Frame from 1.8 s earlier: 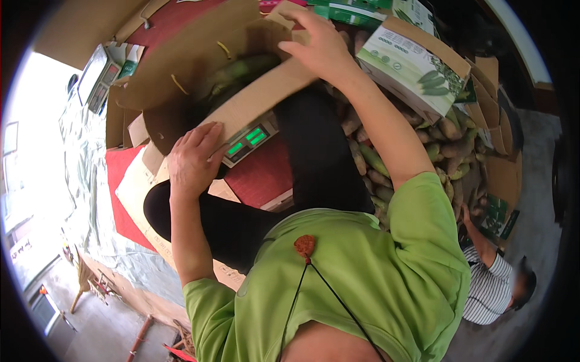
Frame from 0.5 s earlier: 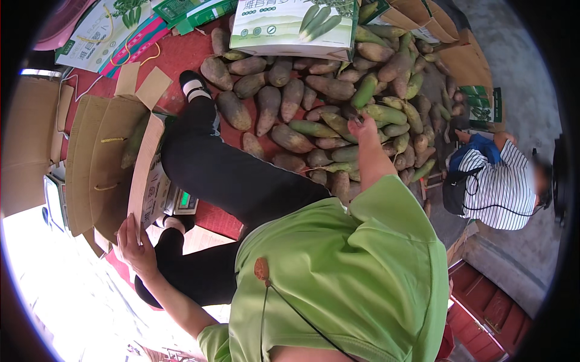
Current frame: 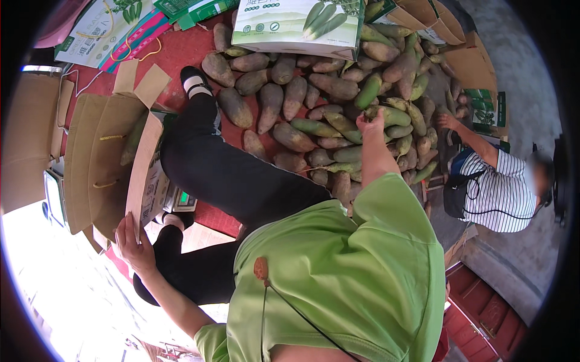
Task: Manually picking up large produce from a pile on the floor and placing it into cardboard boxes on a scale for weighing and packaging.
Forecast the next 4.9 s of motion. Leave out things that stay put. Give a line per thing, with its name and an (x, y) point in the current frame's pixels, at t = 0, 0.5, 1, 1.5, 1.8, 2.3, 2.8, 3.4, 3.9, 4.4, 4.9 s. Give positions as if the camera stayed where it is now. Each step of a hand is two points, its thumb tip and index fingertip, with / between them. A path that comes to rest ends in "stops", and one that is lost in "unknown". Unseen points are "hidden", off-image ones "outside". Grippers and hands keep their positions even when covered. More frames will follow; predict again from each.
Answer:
large green radish: (392, 116) (386, 118) (345, 82) (128, 120) (131, 179) (127, 176) stops
left hand: (135, 227)/(128, 213) (143, 228)/(132, 212) (146, 226)/(135, 213) (146, 226)/(135, 213) (146, 226)/(135, 213) (144, 224)/(133, 214) (137, 226)/(126, 217) (128, 230)/(119, 224) (119, 237)/(115, 228) (117, 234)/(114, 227) (128, 230)/(121, 223)
right hand: (383, 108)/(370, 110) (388, 113)/(377, 116) (336, 108)/(336, 98) (151, 123)/(117, 105) (118, 162)/(95, 145) (286, 120)/(283, 110) (306, 167)/(308, 167) (330, 136)/(330, 134) (338, 134)/(336, 134) (340, 130)/(336, 133) (328, 122)/(340, 120)

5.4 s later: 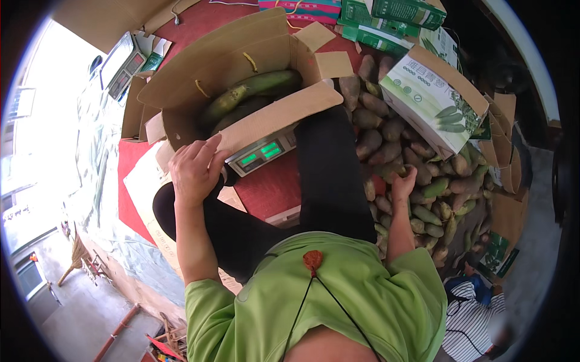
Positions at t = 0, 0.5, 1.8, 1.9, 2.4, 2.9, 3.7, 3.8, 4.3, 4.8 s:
open printed cardboard box with side flaps: (243, 91) (243, 91) (238, 96) (248, 87) (240, 91) (244, 88) (136, 189) (136, 213) (206, 279) (201, 279)
slender green radish: (391, 170) (385, 58) hidden hidden hidden hidden (136, 224) (136, 224) hidden hidden
left hand: (228, 150)/(218, 137) (231, 150)/(221, 138) (211, 149)/(202, 139) (227, 143)/(216, 129) (217, 152)/(220, 144) (206, 136)/(203, 137) (123, 260)/(122, 260) (131, 278)/(130, 279) (191, 311)/(191, 312) (155, 270)/(153, 266)
right hand: (395, 172)/(406, 165) (408, 70)/(431, 46) (380, 166)/(381, 158) (389, 154)/(390, 145) (307, 23)/outside (258, 21)/(260, 15) (104, 157)/(101, 149) (110, 187)/(109, 180) (183, 260)/(184, 252) (147, 174)/(153, 167)

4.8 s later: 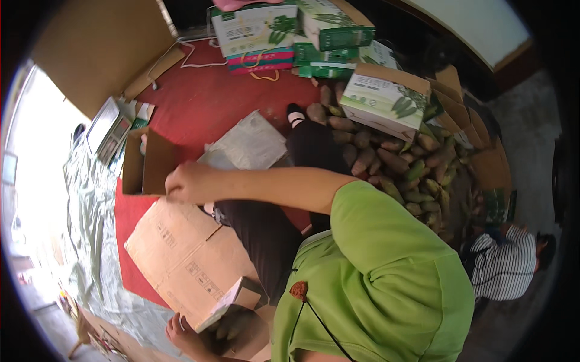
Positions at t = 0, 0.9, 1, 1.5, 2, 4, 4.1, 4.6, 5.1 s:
open printed cardboard box with side flaps: (231, 321) hidden hidden hidden hidden hidden (221, 328) (221, 328) hidden
white and green cardboard box with yellow handles: (384, 101) (385, 96) (387, 96) (391, 108) (388, 109) (296, 50) (253, 60) (223, 123) (227, 127)
left hand: (181, 318)/(177, 316) (245, 160)/(245, 153) (251, 159)/(250, 153) (250, 163)/(250, 157) (249, 164)/(250, 159) (246, 166)/(244, 160) (241, 169)/(240, 163) (231, 174)/(230, 166) (228, 175)/(227, 166)
right hand: (171, 200)/(174, 196) (402, 128)/(415, 125) (399, 132)/(414, 128) (367, 176)/(366, 171) (423, 108)/(430, 103) (361, 83)/(368, 80) (316, 85)/(322, 81) (281, 111)/(275, 106) (350, 180)/(348, 178)

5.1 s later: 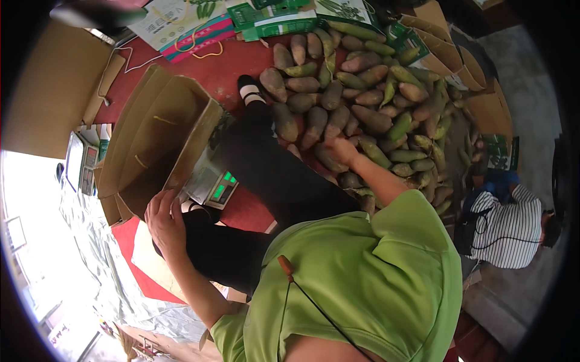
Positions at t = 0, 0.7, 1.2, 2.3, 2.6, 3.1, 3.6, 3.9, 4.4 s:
dull green radish: hidden (382, 182) (392, 182) (307, 77) (145, 112) hidden hidden hidden hidden
left hand: (175, 201)/(172, 192) (166, 186)/(152, 161) (178, 179)/(173, 176) (190, 182)/(192, 175) (189, 183)/(190, 176) (190, 178)/(183, 173) (187, 181)/(181, 175) (187, 180)/(179, 177) (186, 183)/(178, 179)
right hand: (326, 151)/(324, 148) (343, 184)/(341, 184) (368, 187)/(365, 179) (319, 87)/(322, 57) (162, 120)/(143, 93) (158, 178)/(158, 174) (215, 98)/(211, 92) (322, 112)/(323, 108) (392, 131)/(390, 140)

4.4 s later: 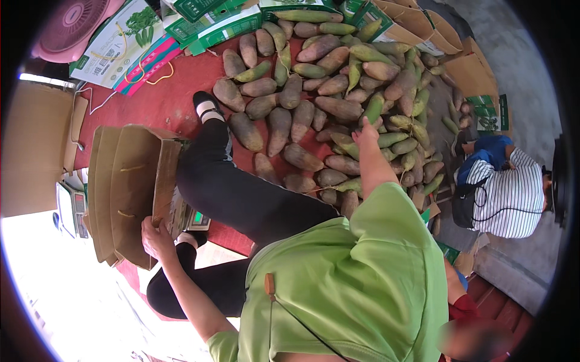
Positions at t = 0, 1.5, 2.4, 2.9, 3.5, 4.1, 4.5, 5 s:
bright green radish: (372, 110) (138, 150) hidden hidden (167, 171) stops
muddy brown radish: hidden hidden (268, 147) (268, 147) (276, 136) (160, 118) (139, 212) hidden
left hand: (161, 221)/(153, 220) (163, 219)/(160, 218) (162, 220)/(156, 216) (162, 222)/(155, 219) (168, 219)/(165, 218) (167, 223)/(166, 219) (172, 220)/(169, 217) (164, 221)/(161, 218)
right hand: (364, 116)/(364, 124) (159, 141)/(163, 127) (307, 162)/(308, 157) (273, 159)/(283, 142) (276, 155)/(285, 131) (181, 134)/(154, 96) (146, 198)/(128, 204) (151, 153)/(138, 143)

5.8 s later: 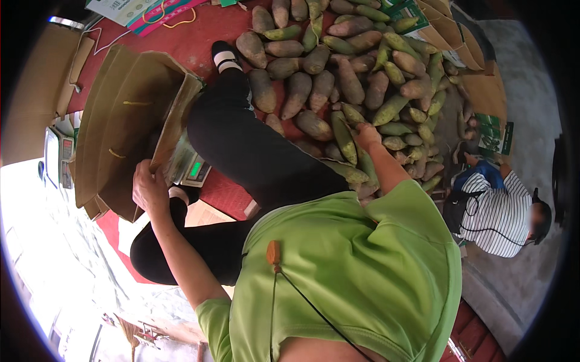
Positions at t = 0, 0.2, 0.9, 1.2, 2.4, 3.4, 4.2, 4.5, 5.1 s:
white and green cardboard box with yellow handles: (138, 131) (134, 129) (131, 134) (134, 133) (128, 130) (134, 132) (162, 100) (128, 135) (131, 138)
dark green radish: (366, 161) (364, 152) (359, 118) (352, 88) hidden hidden hidden hidden hidden
mud-streaked green radish: (390, 110) (390, 110) (390, 110) (390, 110) (390, 110) (390, 110) (390, 110) (384, 106) (336, 37)
left hand: (156, 170)/(150, 163) (158, 170)/(152, 163) (164, 168)/(161, 163) (164, 167)/(160, 161) (160, 169)/(155, 164) (156, 167)/(150, 164) (178, 158)/(172, 151) (159, 172)/(155, 166) (169, 167)/(164, 154)
right hand: (355, 136)/(357, 128) (353, 137)/(355, 129) (366, 123)/(367, 119) (366, 85)/(365, 88) (152, 85)/(147, 79) (362, 122)/(362, 126) (399, 118)/(403, 117) (375, 116)/(386, 115) (397, 32)/(399, 27)

